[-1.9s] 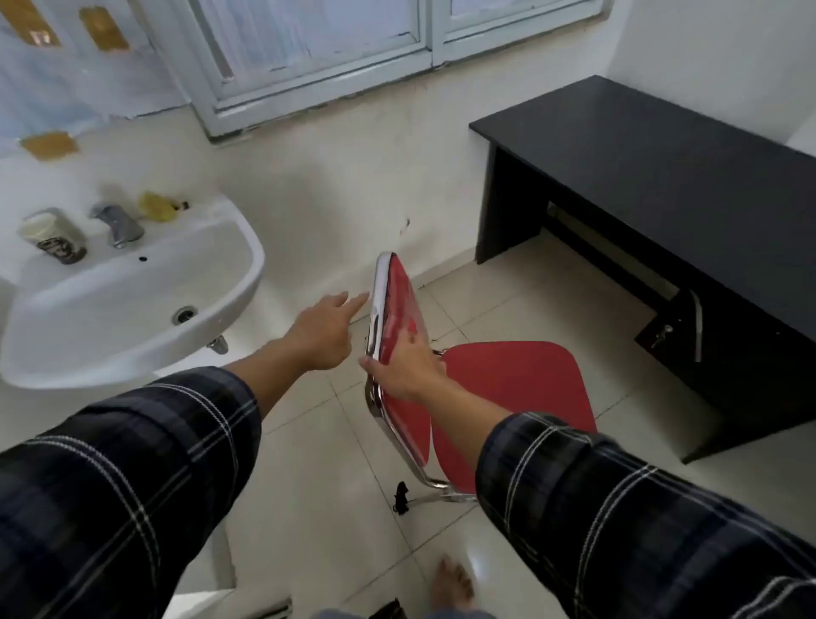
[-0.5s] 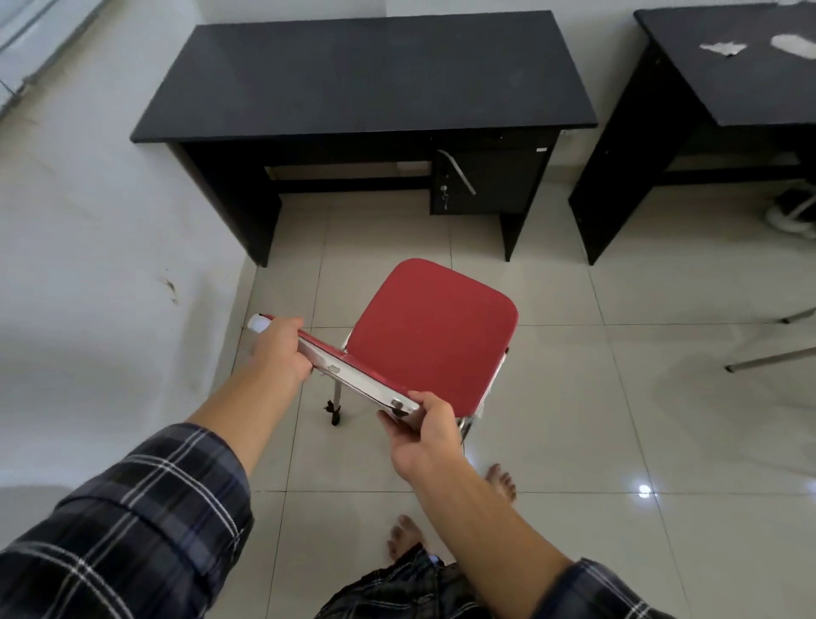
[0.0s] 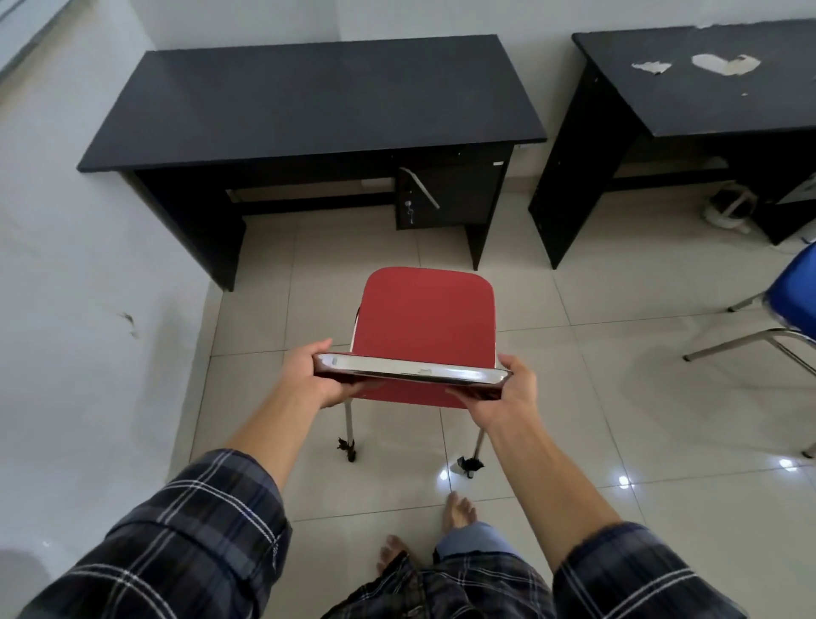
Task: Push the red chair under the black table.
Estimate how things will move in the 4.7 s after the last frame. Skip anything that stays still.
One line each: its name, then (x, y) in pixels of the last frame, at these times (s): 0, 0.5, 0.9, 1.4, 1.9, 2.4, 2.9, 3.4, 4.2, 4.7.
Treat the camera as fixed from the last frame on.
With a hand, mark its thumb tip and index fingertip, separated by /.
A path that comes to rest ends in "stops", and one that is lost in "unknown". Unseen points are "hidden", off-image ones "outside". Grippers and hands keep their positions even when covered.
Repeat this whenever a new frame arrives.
red padded chair with chrome frame: (421, 347) (440, 320) (437, 283) (417, 258) (344, 237) (290, 201) (284, 157) (255, 143) (227, 137) (234, 146)
left hand: (347, 348)/(351, 357) (378, 344)/(380, 337) (374, 314)/(373, 306) (347, 290)/(345, 286) (273, 271)/(276, 269) (223, 225)/(228, 228) (223, 169)/(221, 176) (199, 139)/(200, 144) (181, 122)/(179, 124) (164, 122)/(181, 134)
right hand: (484, 353)/(478, 359) (513, 326)/(509, 327) (496, 284)/(490, 285) (461, 254)/(459, 255) (386, 234)/(386, 237) (334, 201)/(338, 206) (320, 155)/(323, 161) (290, 131)/(295, 138) (269, 119)/(272, 125) (276, 111)/(275, 137)

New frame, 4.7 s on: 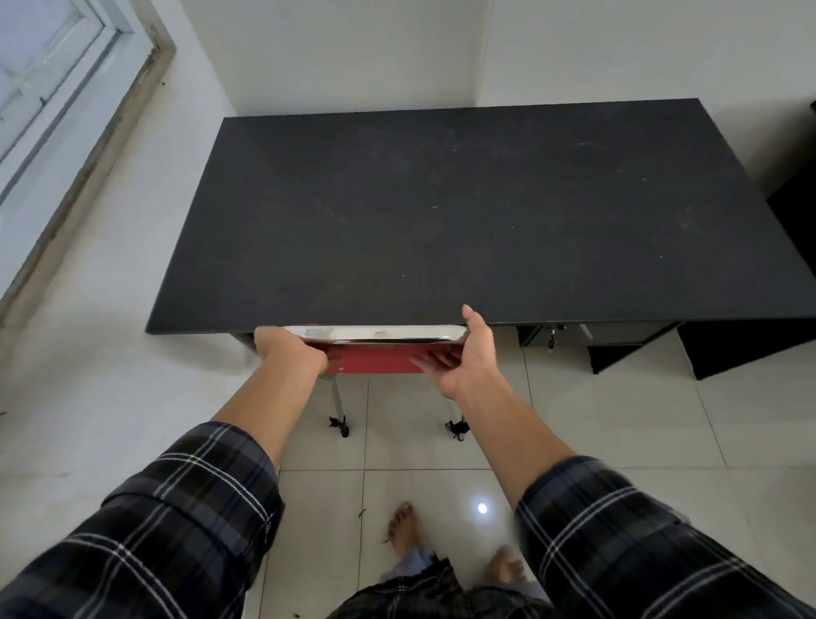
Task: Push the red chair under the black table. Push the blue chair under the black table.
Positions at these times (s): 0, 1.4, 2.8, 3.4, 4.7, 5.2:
red padded chair with chrome frame: (380, 354) hidden hidden hidden (610, 365) (610, 365)
left hand: (281, 324)/(298, 324) outside outside outside outside outside
right hand: (450, 304)/(437, 330) outside unknown

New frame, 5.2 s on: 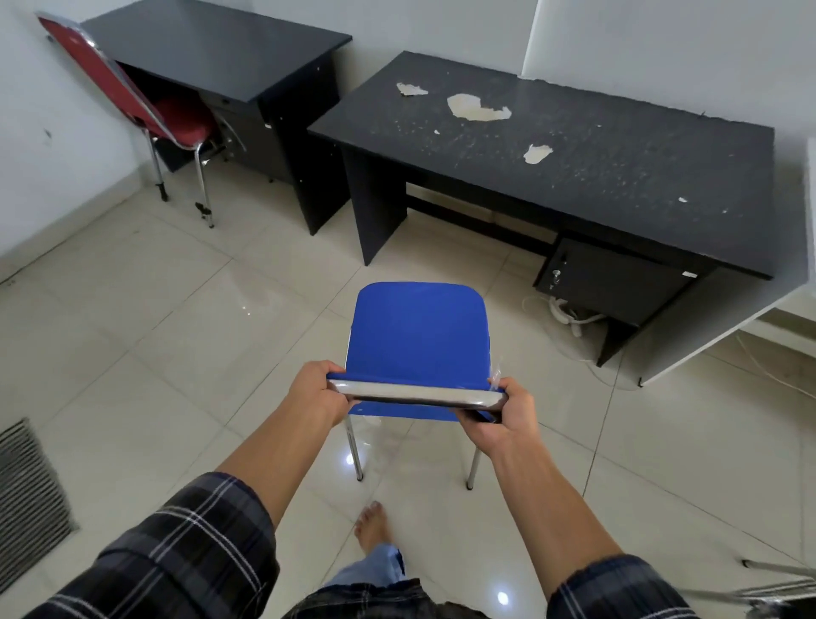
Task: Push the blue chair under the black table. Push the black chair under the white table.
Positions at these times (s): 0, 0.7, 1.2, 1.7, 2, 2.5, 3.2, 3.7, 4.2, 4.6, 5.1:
blue padded chair with chrome frame: (416, 366) (419, 271) (421, 231) (408, 216) (405, 214) (407, 220) (404, 223) (460, 245) stops
black padded chair with chrome frame: (778, 600) (778, 600) (778, 600) (778, 600) (778, 600) (778, 600) (778, 600) (778, 600) (778, 600) (778, 600) outside
left hand: (350, 375)/(346, 370) (359, 232)/(357, 229) (366, 171)/(365, 170) (358, 130)/(358, 125) (361, 117)/(359, 112) (359, 118)/(359, 112) (362, 114)/(357, 119) (500, 186)/(489, 194) (764, 496)/(755, 444) outside outside
right hand: (480, 386)/(479, 382) (455, 252)/(456, 257) (452, 190)/(451, 197) (428, 156)/(429, 164) (427, 146)/(427, 153) (429, 142)/(424, 156) (434, 133)/(418, 161) (502, 208)/(527, 237) (700, 515)/(775, 582) outside outside

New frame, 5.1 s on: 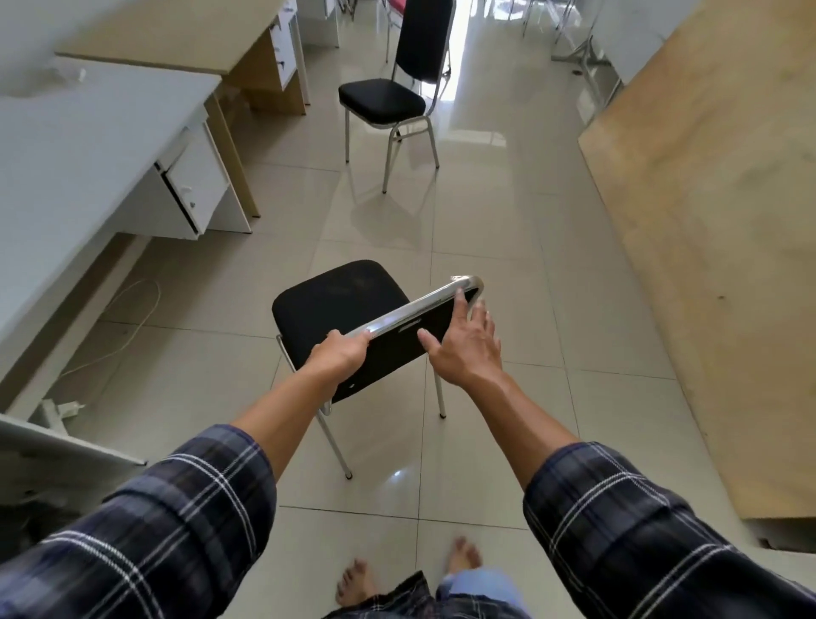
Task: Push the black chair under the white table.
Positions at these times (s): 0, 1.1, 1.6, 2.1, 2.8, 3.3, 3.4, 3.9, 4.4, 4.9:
black padded chair with chrome frame: (363, 332) (390, 309) (357, 299) (264, 266) (165, 245) (121, 261) (111, 263) (88, 267) (90, 270) (94, 268)
left hand: (364, 327)/(338, 337) (369, 329)/(360, 327) (335, 318)/(326, 317) (230, 278)/(216, 284) (130, 247)/(120, 256) (72, 253)/(63, 257) (57, 251)/(44, 250) (16, 248)/(2, 244) (17, 253)/(4, 251) (6, 248)/(6, 254)
right hand: (422, 328)/(463, 288) (451, 288)/(448, 289) (417, 271)/(415, 273) (312, 230)/(315, 233) (198, 192)/(203, 195) (125, 193)/(126, 195) (114, 195)/(114, 196) (79, 191)/(83, 197) (70, 189)/(86, 201) (61, 173)/(94, 202)

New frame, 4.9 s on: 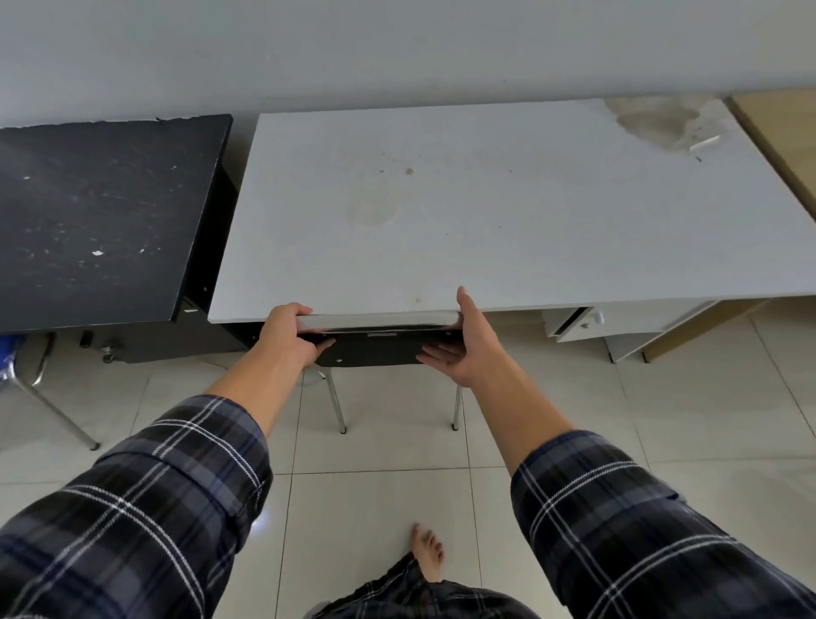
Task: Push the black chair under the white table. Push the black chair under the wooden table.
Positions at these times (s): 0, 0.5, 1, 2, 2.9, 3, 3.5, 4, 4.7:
black padded chair with chrome frame: (383, 345) (384, 327) stops
left hand: (317, 311)/(312, 314) (380, 395)/(347, 377) outside/(609, 557) unknown
right hand: (446, 290)/(443, 321) (473, 432)/(523, 413) outside unknown

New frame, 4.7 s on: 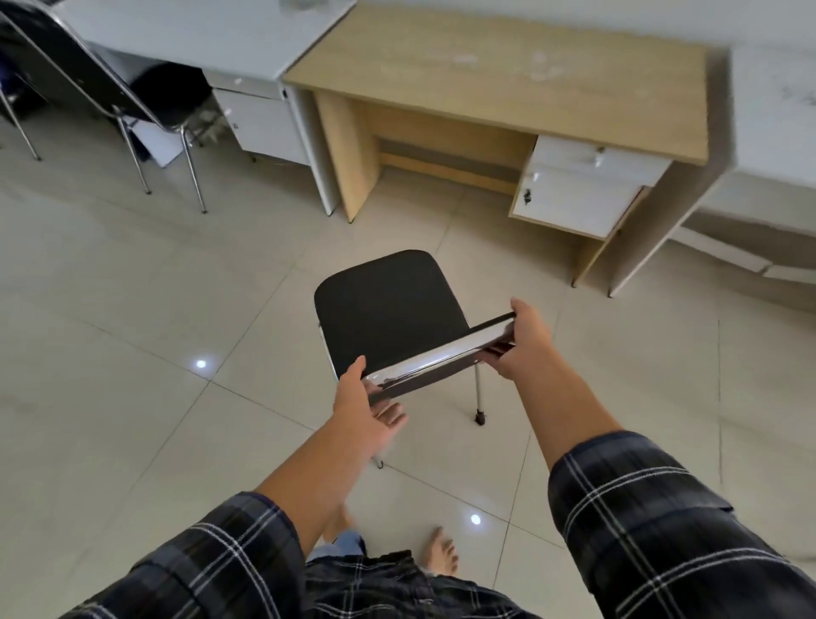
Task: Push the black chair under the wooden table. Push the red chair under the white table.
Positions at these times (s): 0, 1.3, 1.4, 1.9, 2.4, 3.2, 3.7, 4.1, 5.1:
black padded chair with chrome frame: (408, 334) (374, 232) (375, 222) (386, 148) (381, 104) (363, 73) (367, 60) (385, 75) hidden
left hand: (369, 361)/(383, 384) (315, 211)/(313, 218) (316, 198)/(313, 204) (337, 122)/(333, 127) (343, 77)/(341, 79) (337, 62)/(335, 64) (367, 63)/(364, 75) (514, 149)/(501, 153) outside
right hand: (500, 299)/(495, 321) (412, 214)/(417, 221) (411, 202)/(416, 209) (415, 129)/(421, 139) (411, 84)/(415, 92) (402, 76)/(403, 86) (412, 81)/(410, 98) (523, 176)/(551, 206) outside

